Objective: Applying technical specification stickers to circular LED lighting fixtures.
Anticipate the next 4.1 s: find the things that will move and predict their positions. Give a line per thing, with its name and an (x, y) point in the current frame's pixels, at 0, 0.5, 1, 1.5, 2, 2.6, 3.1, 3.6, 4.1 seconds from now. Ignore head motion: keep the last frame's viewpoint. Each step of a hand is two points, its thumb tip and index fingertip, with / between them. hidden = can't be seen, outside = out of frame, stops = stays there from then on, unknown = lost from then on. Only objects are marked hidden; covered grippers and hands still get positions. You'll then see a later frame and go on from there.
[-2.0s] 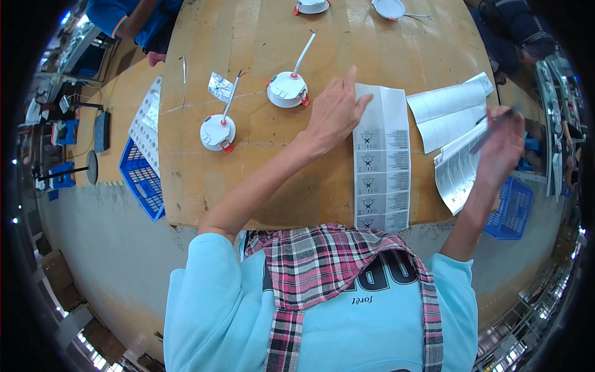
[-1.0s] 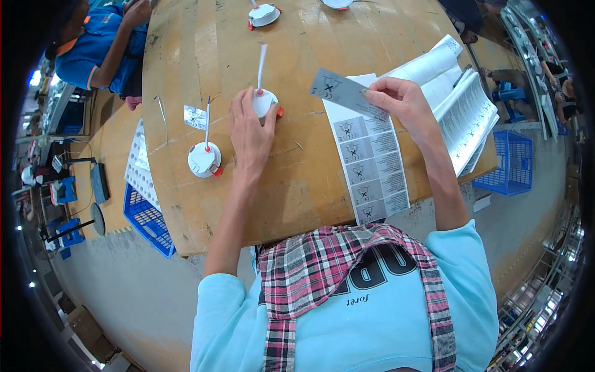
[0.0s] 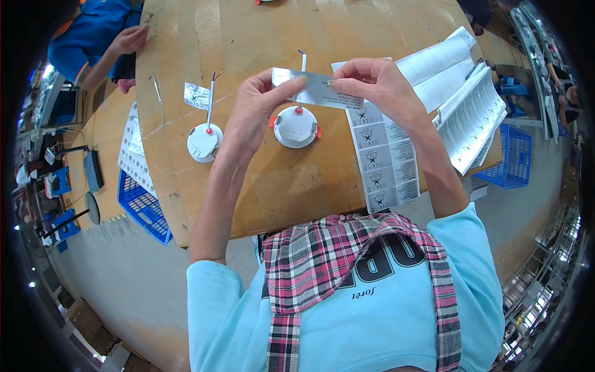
round white LED fixture with cable and red clips: (296, 127) (296, 127) (296, 127) (296, 127) (297, 126) (303, 129) (304, 130) (305, 136) (304, 137)
silver specification sticker: (316, 89) (305, 81) (304, 82) (303, 82) (312, 81) (322, 88) (312, 84) (302, 100) (303, 105)
left hand: (301, 81)/(301, 80) (292, 73)/(291, 75) (291, 73)/(292, 74) (291, 73)/(293, 73) (285, 73)/(274, 67) (308, 128)/(296, 110) (311, 126)/(296, 112) (270, 78)/(276, 61) (316, 90)/(333, 76)
right hand: (335, 85)/(333, 86) (321, 76)/(321, 73) unknown

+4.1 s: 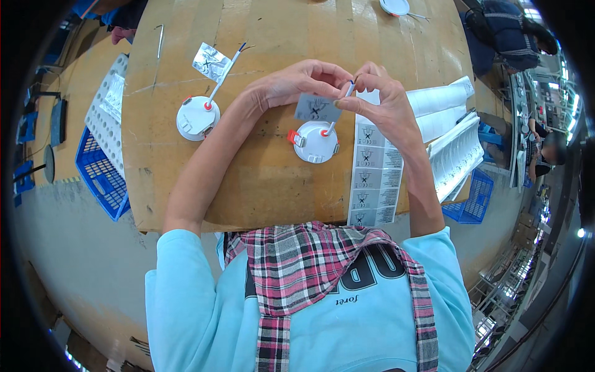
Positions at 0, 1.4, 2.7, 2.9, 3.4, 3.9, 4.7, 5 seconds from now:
round white LED fixture with cable and red clips: (315, 141) (322, 137) (320, 131) (322, 132) (323, 135) (326, 138) (329, 139) (329, 133)
silver specification sticker: (318, 108) (335, 90) (334, 84) (336, 85) (337, 88) (335, 90) (338, 89) (340, 89)
left hand: (336, 97)/(353, 89) (322, 82)/(322, 86) (322, 78)/(325, 78) (323, 78)/(327, 79) (324, 83)/(329, 83) (323, 87)/(326, 85) (328, 87)/(326, 88) (330, 88)/(329, 87)
right hand: (338, 107)/(348, 100) (353, 89)/(353, 84) (343, 91)/(346, 83) (344, 93)/(349, 85) (346, 95)/(348, 85) (345, 97)/(346, 87) (354, 92)/(352, 92) (356, 91)/(352, 92)

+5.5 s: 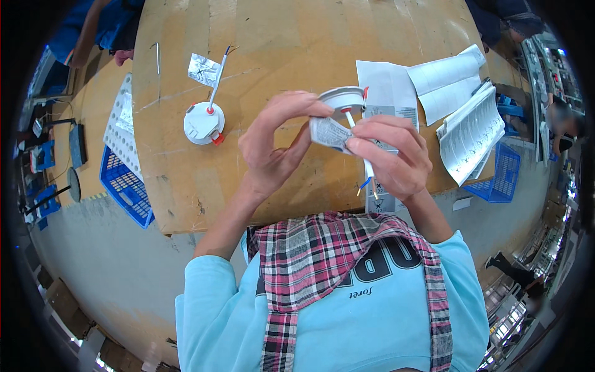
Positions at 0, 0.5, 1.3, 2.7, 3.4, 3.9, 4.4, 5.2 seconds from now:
round white LED fixture with cable and red clips: (341, 100) (337, 107) (340, 149) (321, 132) (286, 102) (286, 104) (300, 127) (303, 156)
silver specification sticker: (331, 134) (325, 165) (336, 164) (354, 84) (348, 119) (346, 131) (331, 80) (303, 106)
left hand: (316, 121)/(314, 105) (321, 158)/(319, 136) (325, 165)/(330, 161) (332, 152)/(325, 112) (298, 134)/(313, 136) (306, 140)/(311, 142) (296, 128)/(303, 124) (306, 113)/(296, 91)
right hand: (353, 149)/(352, 141) (347, 171)/(343, 168) (346, 167)/(346, 164) (370, 85)/(368, 86) (383, 102)/(355, 100) (359, 124)/(345, 119) (382, 114)/(361, 98) (317, 100)/(316, 108)

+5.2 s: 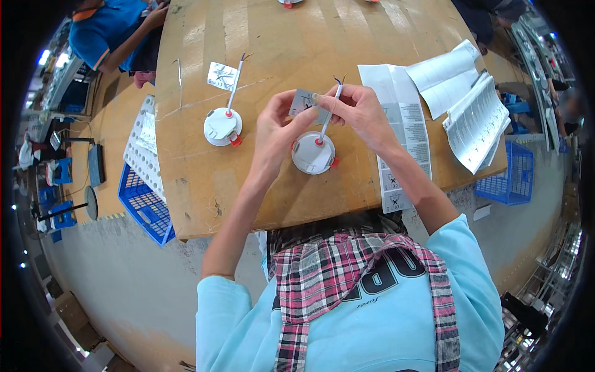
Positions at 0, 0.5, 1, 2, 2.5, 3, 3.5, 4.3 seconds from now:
round white LED fixture with cable and red clips: (313, 153) (312, 156) (309, 163) (319, 157) (319, 145) (307, 169) (308, 177) (317, 181)
silver specification sticker: (310, 106) (303, 107) (302, 114) (312, 105) (321, 98) (306, 106) (323, 114) (339, 128)
left hand: (312, 110)/(303, 95) (315, 109)/(316, 106) (312, 117)/(311, 111) (290, 98)/(309, 103) (333, 150)/(298, 101) (283, 173)/(316, 133) (292, 153)/(315, 148) (316, 162)/(330, 159)
right hand: (321, 98)/(322, 107) (317, 92)/(322, 106) (315, 99)/(322, 115) (326, 90)/(329, 103) (337, 85)/(335, 91) (368, 80)/(339, 96) (346, 85)/(321, 109) (331, 126)/(324, 123)

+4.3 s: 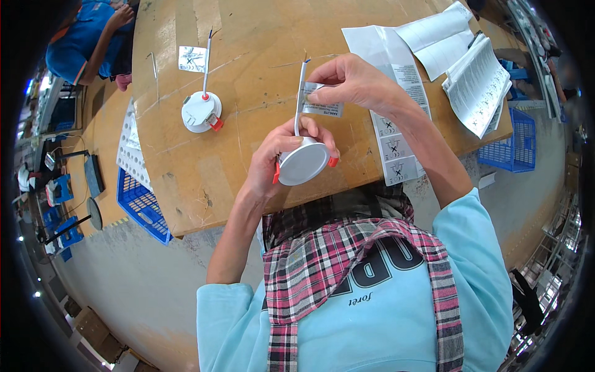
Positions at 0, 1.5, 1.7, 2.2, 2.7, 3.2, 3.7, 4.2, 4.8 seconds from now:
round white LED fixture with cable and red clips: (303, 162) (242, 87) (206, 59) stops
round white LED fixture with cable and red clips: (201, 112) (201, 112) (201, 112) (192, 112) (184, 95) stops
round white LED fixture with cable and red clips: hidden outside outside outside (289, 99) (293, 106) (299, 105) (283, 96) (283, 96)
long backing sheet of silver stickers: (394, 106) (394, 106) (394, 106) (394, 106) (394, 106) (394, 106) (394, 106) (394, 106) (381, 115)
silver specification sticker: (322, 100) (243, 37) (204, 20) stops
silver specification sticker: (400, 74) (400, 74) (400, 74) (400, 74) (400, 74) (400, 74) (400, 74) (400, 74) (380, 88)
left hand: (297, 140)/(315, 135) (290, 114)/(287, 78) (288, 98)/(284, 71) (247, 108)/(245, 93) (305, 84)/(264, 52) (312, 102)/(298, 84) (309, 105)/(302, 86) (323, 108)/(304, 74) (354, 66)/(351, 73)
right hand: (313, 97)/(306, 96) outside outside outside (276, 74)/(278, 53) (310, 47)/(306, 64) (300, 32)/(291, 41) (393, 81)/(392, 70) (380, 110)/(378, 94)

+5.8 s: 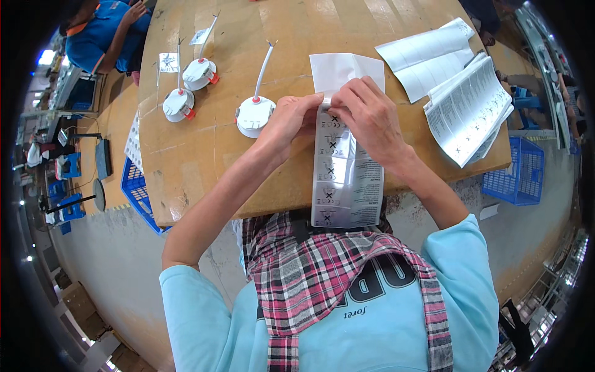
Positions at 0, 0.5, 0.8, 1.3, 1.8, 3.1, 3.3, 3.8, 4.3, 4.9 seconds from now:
long backing sheet of silver stickers: (348, 143) (355, 127) (358, 124) (364, 128) (363, 128) (385, 129) stops
silver specification sticker: (342, 119) (345, 100) (349, 96) (357, 95) (355, 97) (384, 87) (327, 114) (291, 80) (262, 97) (257, 88)
left hand: (321, 95)/(332, 106) (323, 81)/(336, 89) (329, 78)/(340, 86) (330, 75)/(342, 83) (330, 76)/(341, 86) (272, 121)/(240, 90) (299, 115)/(273, 86) (272, 99)/(241, 81) (238, 125)/(216, 99) (254, 82)/(258, 85)
right hand: (337, 111)/(342, 104) (342, 95)/(348, 91) (346, 91)/(352, 85) (351, 90)/(357, 85) (350, 92)/(355, 86) (384, 61)/(383, 61) (324, 86)/(325, 78) (325, 82)/(328, 81) (295, 89)/(299, 91) (288, 85)/(291, 74)

